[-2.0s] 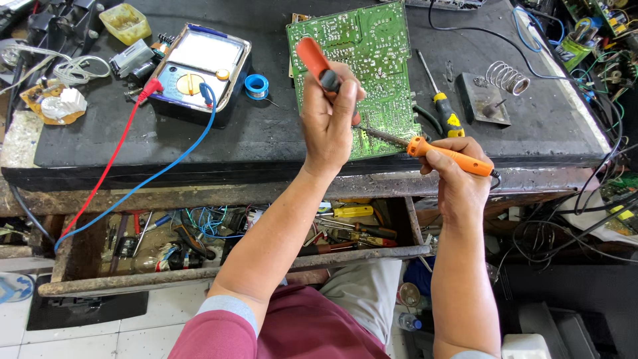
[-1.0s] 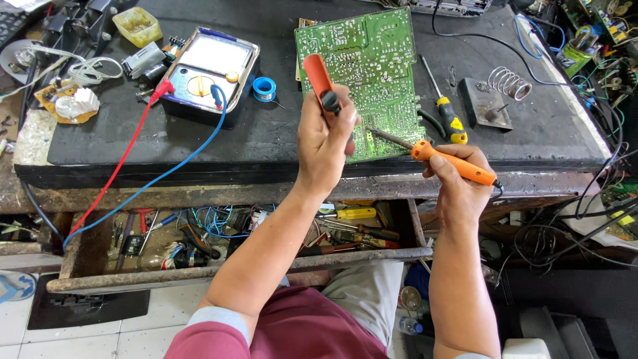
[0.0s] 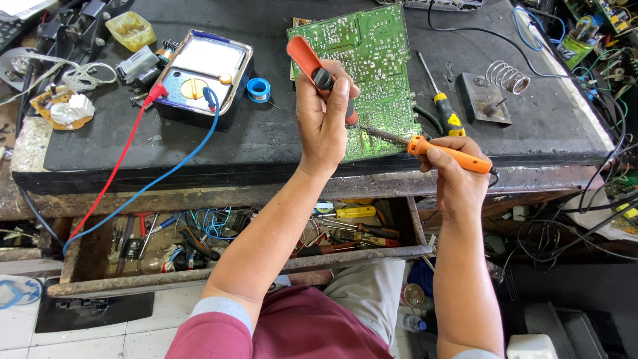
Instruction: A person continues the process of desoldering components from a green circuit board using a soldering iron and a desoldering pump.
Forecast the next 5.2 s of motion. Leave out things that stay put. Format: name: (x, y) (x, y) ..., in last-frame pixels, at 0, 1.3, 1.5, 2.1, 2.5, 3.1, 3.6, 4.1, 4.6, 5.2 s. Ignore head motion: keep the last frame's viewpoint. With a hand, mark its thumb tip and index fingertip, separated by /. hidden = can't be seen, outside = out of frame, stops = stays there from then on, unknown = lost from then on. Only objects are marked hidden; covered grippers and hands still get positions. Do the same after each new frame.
orange soldering iron: (426, 149) (427, 153) (427, 154) (425, 153) (425, 153) (426, 152) (433, 160) (428, 155) (426, 153) (428, 149)
red and black desoldering pump: (323, 79) (316, 114) (316, 93) (320, 84) (322, 83) (332, 87) (338, 154) (319, 110) (326, 78) (324, 84)
left hand: (341, 84)/(340, 78) (331, 121)/(337, 115) (336, 98)/(336, 85) (339, 90)/(337, 78) (340, 88)/(338, 78) (350, 93)/(352, 87) (338, 156)/(347, 180) (338, 116)/(340, 104) (347, 82)/(344, 72) (343, 91)/(341, 81)
right hand: (431, 150)/(434, 147) (433, 155)/(441, 149) (432, 156)/(440, 149) (431, 158)/(435, 153) (431, 155)/(436, 152) (431, 154)/(436, 151) (437, 161)/(444, 156) (433, 158)/(440, 151) (433, 157)/(439, 153) (435, 153)/(437, 148)

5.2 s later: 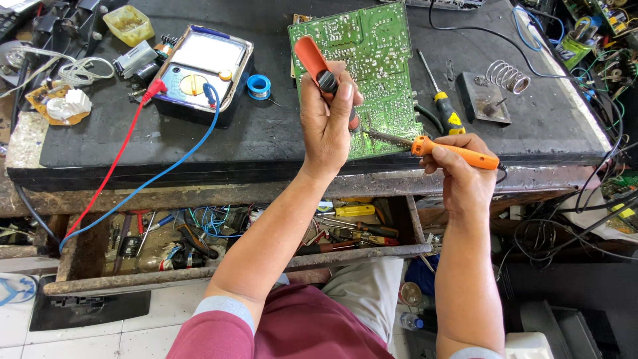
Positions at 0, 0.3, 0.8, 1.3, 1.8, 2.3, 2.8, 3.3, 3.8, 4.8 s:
orange soldering iron: (430, 148) (430, 148) (430, 148) (441, 161) (431, 154) (430, 152) (430, 150) (429, 151) (437, 155) (432, 157)
red and black desoldering pump: (327, 81) (327, 84) (331, 88) (341, 153) (335, 104) (328, 86) (329, 91) (328, 91) (347, 98) (323, 88)
left hand: (346, 89)/(344, 79) (345, 91)/(343, 76) (349, 93)/(350, 86) (337, 154)/(357, 175) (358, 118)/(360, 105) (349, 94)/(349, 80) (348, 95)/(348, 82) (348, 96)/(349, 87) (366, 108)/(373, 102) (344, 98)/(346, 86)
right hand: (437, 151)/(438, 147) (438, 150)/(438, 147) (437, 152)/(438, 147) (448, 164)/(454, 157) (436, 156)/(443, 150) (436, 154)/(443, 149) (434, 154)/(439, 147) (436, 156)/(438, 152) (443, 156)/(448, 149) (437, 160)/(443, 153)

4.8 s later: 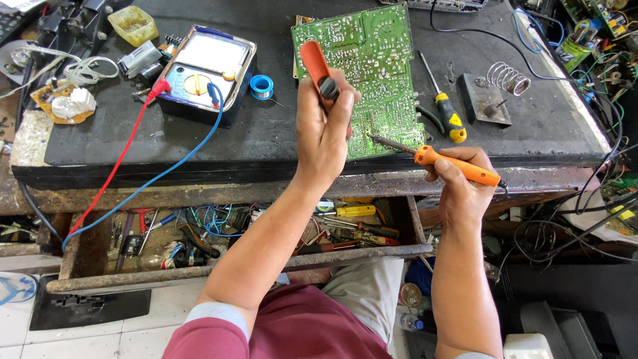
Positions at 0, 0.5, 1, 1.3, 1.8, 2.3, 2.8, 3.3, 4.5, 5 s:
red and black desoldering pump: (327, 88) (330, 86) (336, 91) (335, 89) (336, 92) (334, 133) (327, 140) (329, 94) (341, 162) (330, 93)
left hand: (347, 97)/(350, 85) (348, 93)/(344, 81) (354, 100)/(354, 81) (353, 99)/(353, 80) (355, 100)/(356, 88) (355, 150)/(362, 149) (331, 142)/(347, 143) (348, 99)/(348, 86) (345, 158)/(356, 188) (345, 101)/(352, 89)
right hand: (438, 161)/(445, 153) (437, 159)/(442, 157) (437, 156)/(441, 151) (437, 152)/(440, 147) (437, 153)/(440, 147) (452, 164)/(458, 158) (438, 159)/(445, 153) stops

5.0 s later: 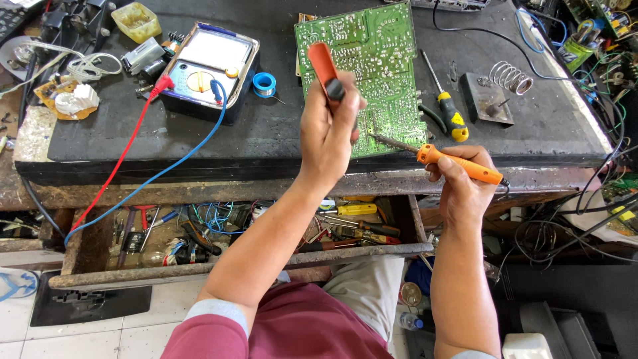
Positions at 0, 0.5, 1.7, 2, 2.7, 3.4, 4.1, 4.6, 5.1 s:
orange soldering iron: (436, 157) (434, 157) (434, 154) (460, 161) (440, 161) (437, 158) stops
red and black desoldering pump: (335, 90) (334, 90) (335, 96) (346, 109) (349, 172) (331, 114) (335, 96) stops
left hand: (350, 98)/(357, 86) (354, 95)/(354, 83) (355, 99)/(357, 94) (370, 123)/(380, 115) (351, 165)/(356, 197) (351, 122)/(355, 109) (355, 103)/(354, 89) stops
right hand: (443, 159)/(448, 153) (440, 159)/(446, 154) (439, 154)/(443, 149) (469, 166)/(475, 162) (445, 164)/(452, 157) (444, 159)/(450, 153) (440, 160)/(444, 154) stops

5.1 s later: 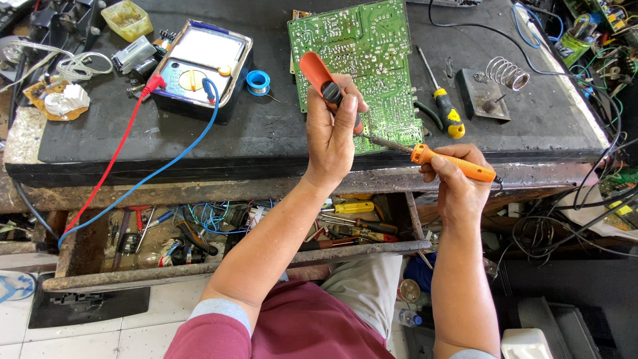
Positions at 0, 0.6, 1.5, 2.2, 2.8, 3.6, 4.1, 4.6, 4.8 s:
orange soldering iron: (429, 157) (441, 160) (430, 158) (428, 158) (429, 158) (433, 161) (430, 159) stops
red and black desoldering pump: (331, 92) (346, 120) (313, 106) (329, 99) (337, 100) (324, 145) (331, 89) (331, 96) (333, 95)
left hand: (351, 100)/(352, 84) (365, 137)/(373, 122) (331, 112)/(335, 101) (350, 104)/(349, 95) (357, 103)/(356, 96) (327, 148)/(342, 155) (350, 98)/(349, 83) (350, 102)/(350, 88) (352, 100)/(352, 89)
right hand: (435, 158)/(440, 153) (448, 163)/(455, 156) (437, 160)/(444, 155) (435, 161)/(440, 156) (436, 160)/(440, 155) (442, 165)/(447, 159) (437, 162)/(443, 157) stops

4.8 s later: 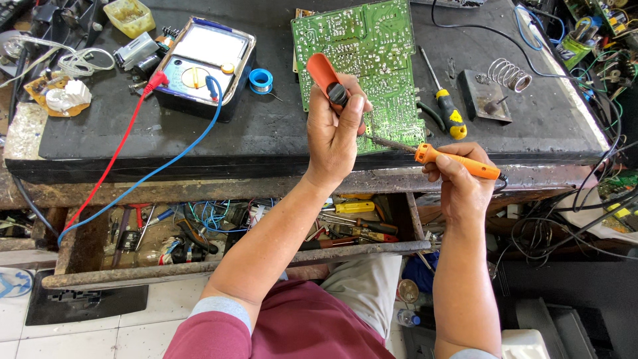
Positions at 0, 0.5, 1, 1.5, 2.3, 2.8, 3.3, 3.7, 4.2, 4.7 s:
orange soldering iron: (434, 156) (433, 156) (441, 163) (436, 161) (433, 159) (434, 158) (453, 158) (439, 163) (434, 160) (434, 158)
red and black desoldering pump: (337, 94) (336, 93) (337, 133) (325, 143) (330, 99) (333, 95) (360, 109) (352, 173) (338, 120) (331, 102)
left hand: (356, 99)/(357, 87) (355, 99)/(355, 89) (358, 149)/(367, 145) (327, 140)/(346, 147) (348, 104)/(349, 88) (353, 101)/(352, 87) (383, 123)/(387, 113) (353, 172)/(355, 199) (357, 132)/(361, 122) (350, 106)/(350, 98)
right hand: (439, 158)/(442, 152) (439, 157)/(444, 152) (449, 166)/(455, 160) (444, 166)/(450, 159) (438, 162)/(444, 156) (440, 160)/(443, 154) (461, 159)/(464, 154) (445, 166)/(451, 160) (441, 163)/(447, 157) (439, 162)/(443, 155)

